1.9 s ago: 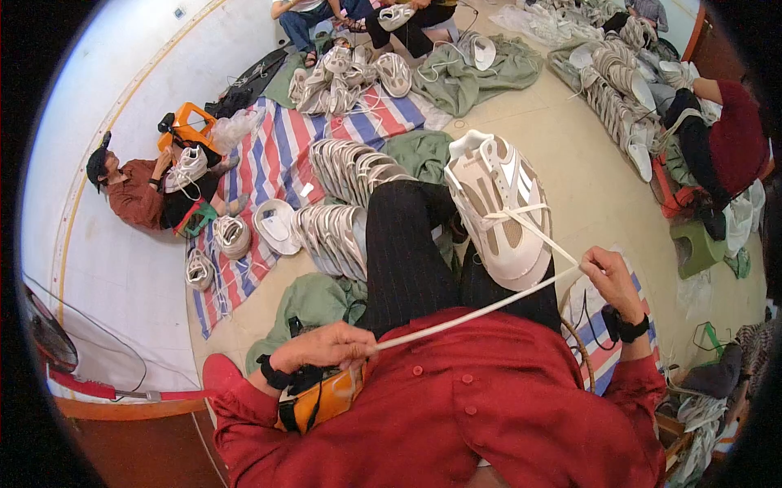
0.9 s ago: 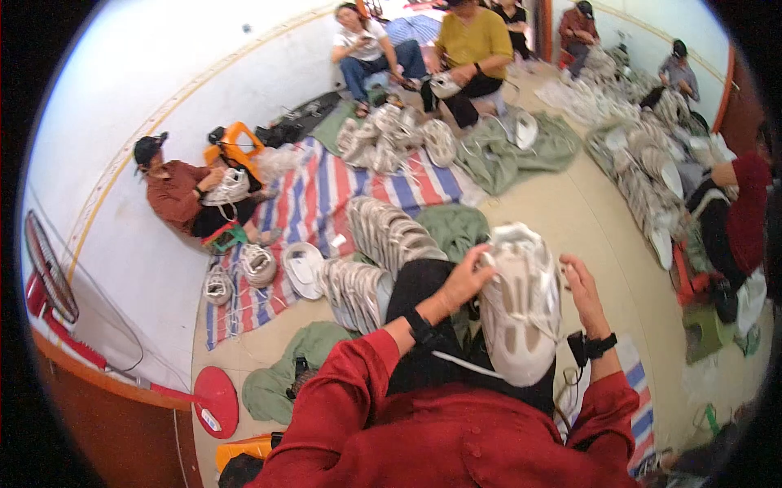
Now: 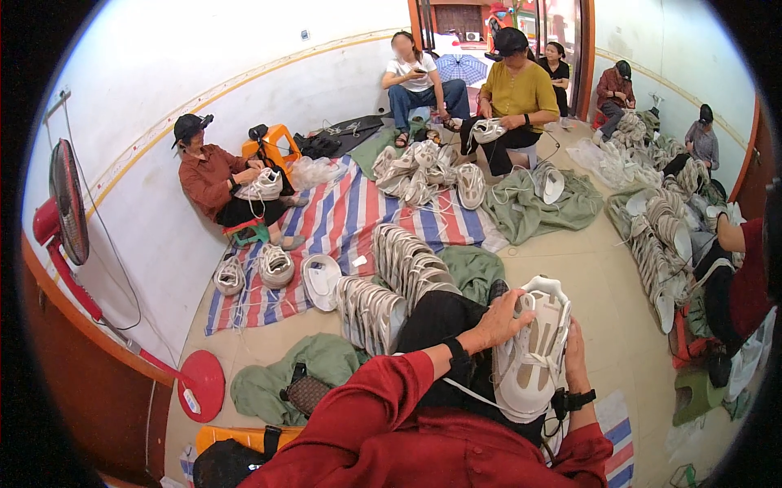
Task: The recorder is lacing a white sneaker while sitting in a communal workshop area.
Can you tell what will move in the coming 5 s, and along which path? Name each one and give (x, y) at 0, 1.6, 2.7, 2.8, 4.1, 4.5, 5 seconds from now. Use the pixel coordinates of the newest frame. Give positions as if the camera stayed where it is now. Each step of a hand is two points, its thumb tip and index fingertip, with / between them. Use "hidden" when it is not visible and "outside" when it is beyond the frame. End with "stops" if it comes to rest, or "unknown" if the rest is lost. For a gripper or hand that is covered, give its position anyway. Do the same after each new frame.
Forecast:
white flat shoelace: (538, 361) (543, 359) (534, 376) (534, 376) (544, 344) (534, 345) (529, 351)
left hand: (531, 314)/(521, 293) (510, 352)/(512, 343) (529, 381)/(546, 363) (531, 381)/(548, 365) (436, 315)/(440, 316) (394, 266)/(397, 259) (476, 329)/(486, 309)
right hand: (573, 324)/(564, 314) (562, 372)/(568, 367) (534, 396)/(534, 390) (534, 396)/(533, 390) (693, 364)/(694, 353) (681, 388)/(680, 387) (602, 311)/(598, 311)

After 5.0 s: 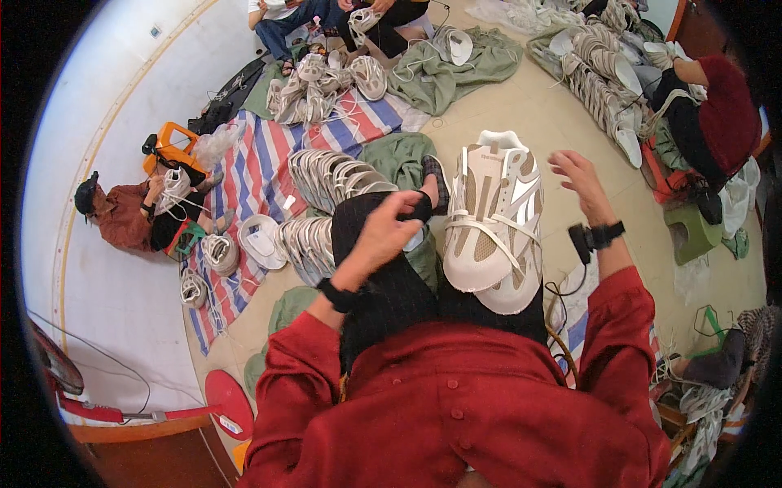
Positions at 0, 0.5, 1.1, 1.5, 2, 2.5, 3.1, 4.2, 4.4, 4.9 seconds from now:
white and beige sneaker upper: (489, 216) (493, 219) (487, 226) (488, 226) (491, 224) (492, 229) (490, 223) (466, 225) (476, 235) (476, 224)
white flat shoelace: (486, 227) (478, 223) (454, 230) (407, 225) (436, 239) (465, 242) (447, 243) (463, 235) (520, 195) (499, 219)
left hand: (414, 223)/(416, 196) (447, 222)/(442, 215) (370, 222)/(377, 214) (220, 199)/(224, 194) (311, 188)/(310, 176) (448, 248)/(448, 230) (406, 261)/(404, 258) (479, 45)/(497, 38) (601, 121)/(611, 118) (474, 190)/(482, 179)
right hand: (558, 156)/(553, 157) (506, 145)/(499, 144) (499, 150)/(486, 143) (502, 149)/(491, 146) (500, 147)/(486, 143) (501, 152)/(487, 145) (502, 152)/(486, 142) (481, 145)/(464, 145) (490, 153)/(475, 148) (506, 170)/(494, 160)

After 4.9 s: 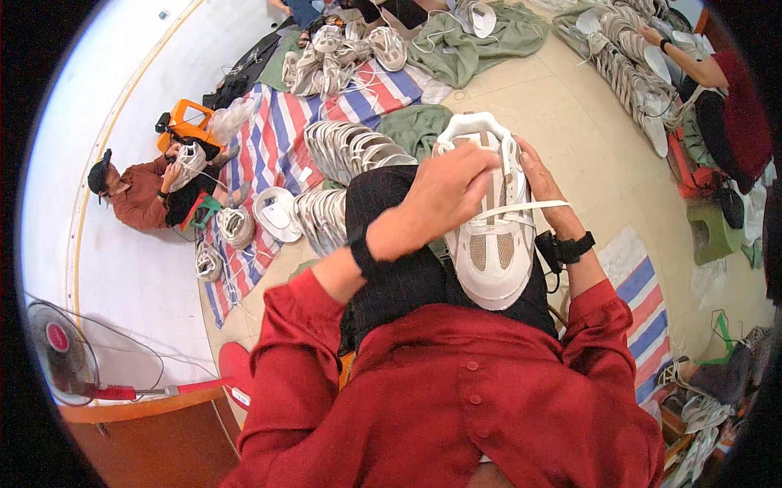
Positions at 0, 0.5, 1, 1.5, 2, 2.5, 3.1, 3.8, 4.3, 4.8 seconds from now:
white and beige sneaker upper: (489, 211) (486, 212) (486, 208) (489, 199) (496, 212) (495, 205) (498, 205) stops
white flat shoelace: (513, 209) (533, 246) (536, 298) (535, 281) (491, 213) (453, 204) (492, 215) (519, 205) (504, 210) (502, 203)
left hand: (487, 176)/(496, 164) (499, 206)/(505, 195) (530, 228)/(535, 214) (541, 224)/(541, 210) (402, 151)/(410, 139) (255, 212)/(258, 204) (435, 212)/(441, 187) (485, 211)/(492, 198) (473, 215)/(471, 206) (459, 198)/(456, 191)
right hand: (525, 154)/(513, 141) (563, 232)/(559, 226) (516, 280)/(512, 263) (519, 267)/(514, 258) (524, 271)/(516, 261) (527, 265)/(516, 256) (532, 237)/(537, 229) (674, 213)/(679, 206) (538, 218)/(537, 207) (553, 211)/(547, 195)

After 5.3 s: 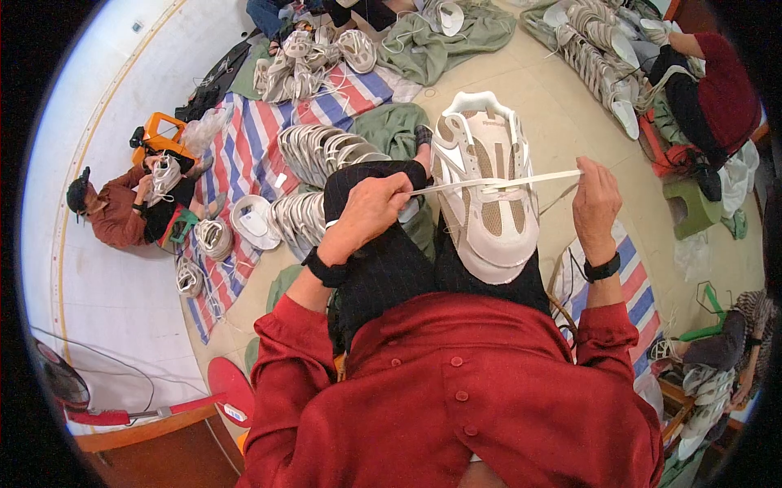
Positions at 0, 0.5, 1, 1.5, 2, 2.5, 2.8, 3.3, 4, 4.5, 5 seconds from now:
white and beige sneaker upper: (487, 188) (486, 187) (488, 186) (487, 187) (488, 183) (487, 178) (493, 175) (493, 178) (484, 197) (496, 171) (494, 181)
white flat shoelace: (491, 184) (487, 184) (490, 185) (488, 183) (482, 180) (483, 176) (492, 172) (488, 176) (468, 198) (485, 174) (486, 183)
left hand: (406, 196)/(405, 192) (350, 203)/(351, 203) (343, 207)/(343, 204) (324, 186)/(324, 183) (300, 193)/(300, 191) (300, 230)/(302, 219) (293, 224)/(294, 219) (257, 265)/(258, 267) (264, 305)/(264, 305) (262, 303)/(262, 305) (256, 315)/(256, 316)
right hand: (586, 175)/(583, 159) (592, 199)/(592, 199) (621, 159)/(616, 157) (629, 191)/(625, 194) (649, 217)/(648, 221) (675, 243)/(675, 244) (689, 263)/(687, 260) (692, 297)/(693, 300) (702, 302)/(708, 295) (692, 286)/(691, 280) (628, 209)/(625, 210)

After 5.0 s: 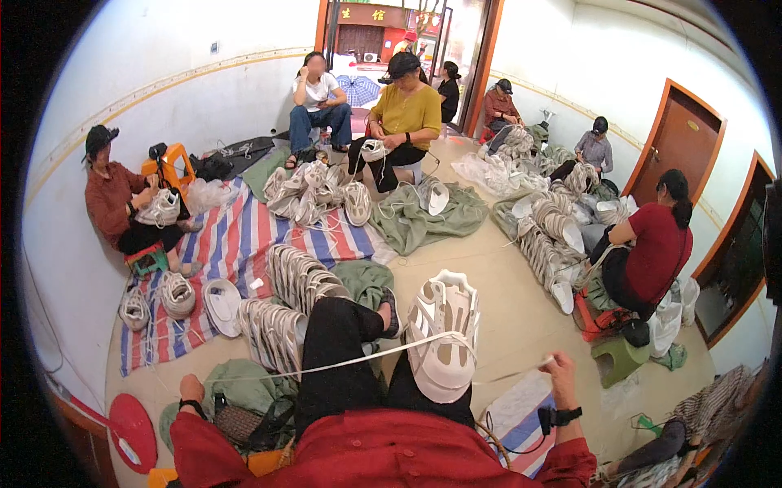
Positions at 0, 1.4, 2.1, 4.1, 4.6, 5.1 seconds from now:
left hand: (194, 384)/(194, 386) (420, 331)/(421, 329) (417, 334)/(419, 329) (422, 336)/(432, 328) stops
right hand: (546, 357)/(543, 359) (471, 344)/(469, 344) stops

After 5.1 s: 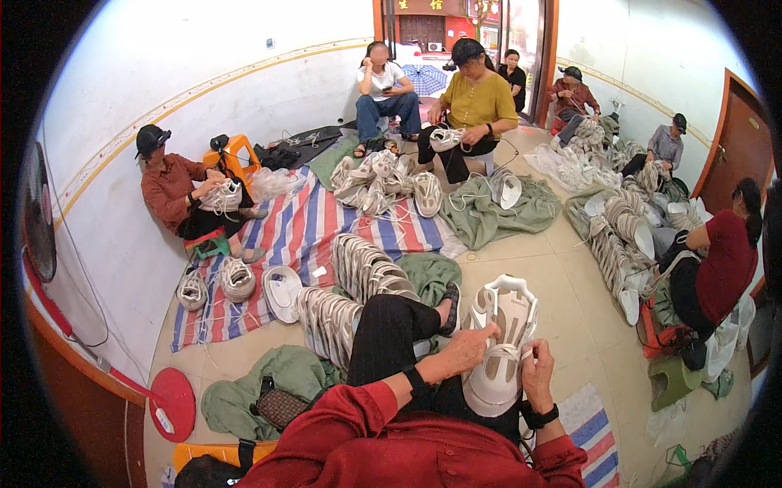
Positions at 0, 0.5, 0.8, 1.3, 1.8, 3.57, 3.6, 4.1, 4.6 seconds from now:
left hand: (480, 342)/(494, 333) (479, 343)/(492, 334) (478, 343)/(491, 334) (479, 343)/(491, 334) (478, 344)/(492, 334) (497, 343)/(504, 332) (495, 344)/(502, 333) stops

